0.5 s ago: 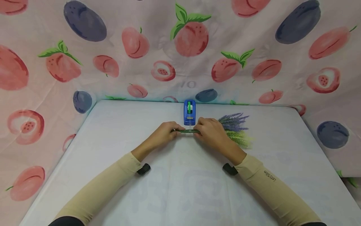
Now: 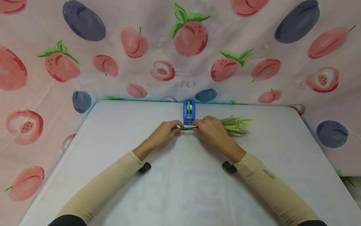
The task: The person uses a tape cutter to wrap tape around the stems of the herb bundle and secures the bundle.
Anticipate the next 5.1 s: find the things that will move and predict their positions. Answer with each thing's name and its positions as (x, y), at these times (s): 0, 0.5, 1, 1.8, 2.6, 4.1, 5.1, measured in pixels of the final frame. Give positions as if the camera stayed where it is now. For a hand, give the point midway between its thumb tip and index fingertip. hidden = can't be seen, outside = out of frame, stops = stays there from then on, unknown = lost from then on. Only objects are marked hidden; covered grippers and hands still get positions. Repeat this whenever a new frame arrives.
green and purple herb bundle: (226, 127) (226, 127) (227, 128) (225, 123) (223, 119) stops
left hand: (183, 129) (182, 128) (181, 126) (183, 124) (184, 119) stops
right hand: (195, 127) (195, 128) (195, 126) (195, 125) (193, 119) stops

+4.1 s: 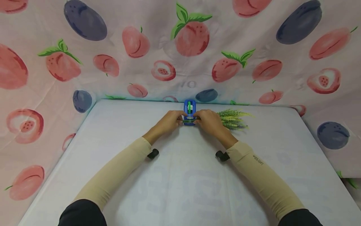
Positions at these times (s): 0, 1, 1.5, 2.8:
green and purple herb bundle: (224, 119) (224, 120) (226, 122) (213, 135)
left hand: (185, 119) (185, 120) (182, 124) (181, 128)

